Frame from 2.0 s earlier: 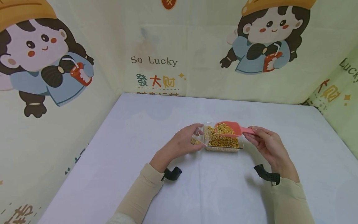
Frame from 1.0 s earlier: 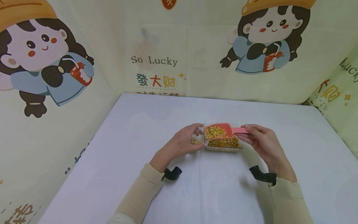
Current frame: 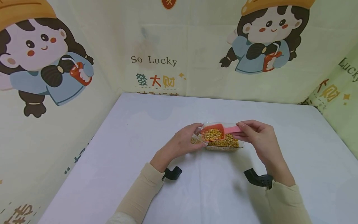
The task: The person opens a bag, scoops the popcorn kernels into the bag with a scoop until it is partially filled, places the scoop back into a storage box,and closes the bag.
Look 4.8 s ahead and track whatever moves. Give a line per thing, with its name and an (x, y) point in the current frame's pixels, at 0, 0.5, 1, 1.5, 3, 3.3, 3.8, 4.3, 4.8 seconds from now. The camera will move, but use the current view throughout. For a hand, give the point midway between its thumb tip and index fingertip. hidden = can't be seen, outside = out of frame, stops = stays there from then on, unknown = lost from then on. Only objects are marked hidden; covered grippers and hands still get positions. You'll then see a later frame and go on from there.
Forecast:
pink plastic scoop: (219, 132) (217, 131) (217, 131) (216, 132) (232, 124) (232, 125) (230, 131) (234, 133) (238, 132)
left hand: (205, 136) (204, 136) (204, 136) (204, 136) (204, 136) (204, 135) (204, 136) (204, 135) (200, 129)
right hand: (238, 126) (236, 125) (236, 126) (233, 128) (255, 119) (254, 120) (249, 125) (253, 126) (257, 124)

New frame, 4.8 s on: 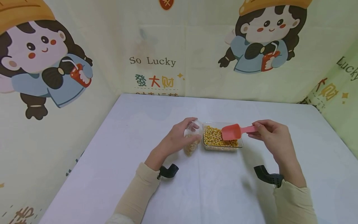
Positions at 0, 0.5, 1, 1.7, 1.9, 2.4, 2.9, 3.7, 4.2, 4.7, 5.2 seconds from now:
pink plastic scoop: (237, 132) (236, 134) (233, 136) (230, 136) (228, 136) (225, 136) (223, 136) (223, 136) (227, 134) (228, 133) (232, 129)
right hand: (256, 124) (252, 126) (250, 129) (245, 129) (243, 129) (241, 128) (238, 129) (239, 128) (243, 128) (245, 129) (250, 126)

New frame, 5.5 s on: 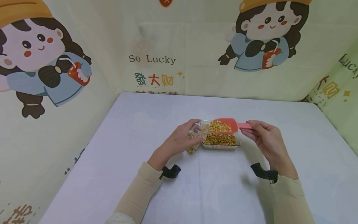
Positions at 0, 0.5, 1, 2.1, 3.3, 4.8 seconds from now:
pink plastic scoop: (230, 126) (224, 126) (219, 127) (214, 127) (229, 125) (232, 135)
left hand: (203, 131) (204, 131) (203, 131) (203, 131) (199, 127) (194, 123)
right hand: (250, 122) (244, 121) (240, 121) (235, 121) (250, 118) (221, 125)

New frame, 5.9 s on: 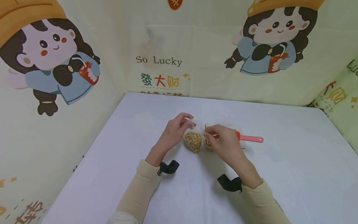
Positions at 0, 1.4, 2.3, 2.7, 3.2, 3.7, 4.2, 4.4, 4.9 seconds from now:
left hand: (192, 121) (186, 123) (189, 125) (192, 128) (193, 128) (195, 130) (191, 128) (189, 126) (184, 123)
right hand: (204, 135) (209, 126) (203, 129) (203, 130) (200, 131) (197, 131) (198, 131) (200, 129) (207, 129)

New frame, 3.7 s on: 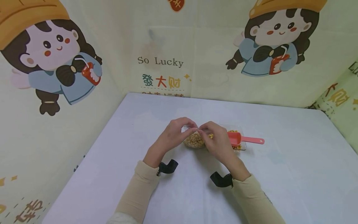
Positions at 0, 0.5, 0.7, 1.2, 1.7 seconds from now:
left hand: (196, 130) (192, 129) (190, 127) (185, 123) (186, 126)
right hand: (198, 132) (198, 132) (201, 130) (208, 130) (211, 130)

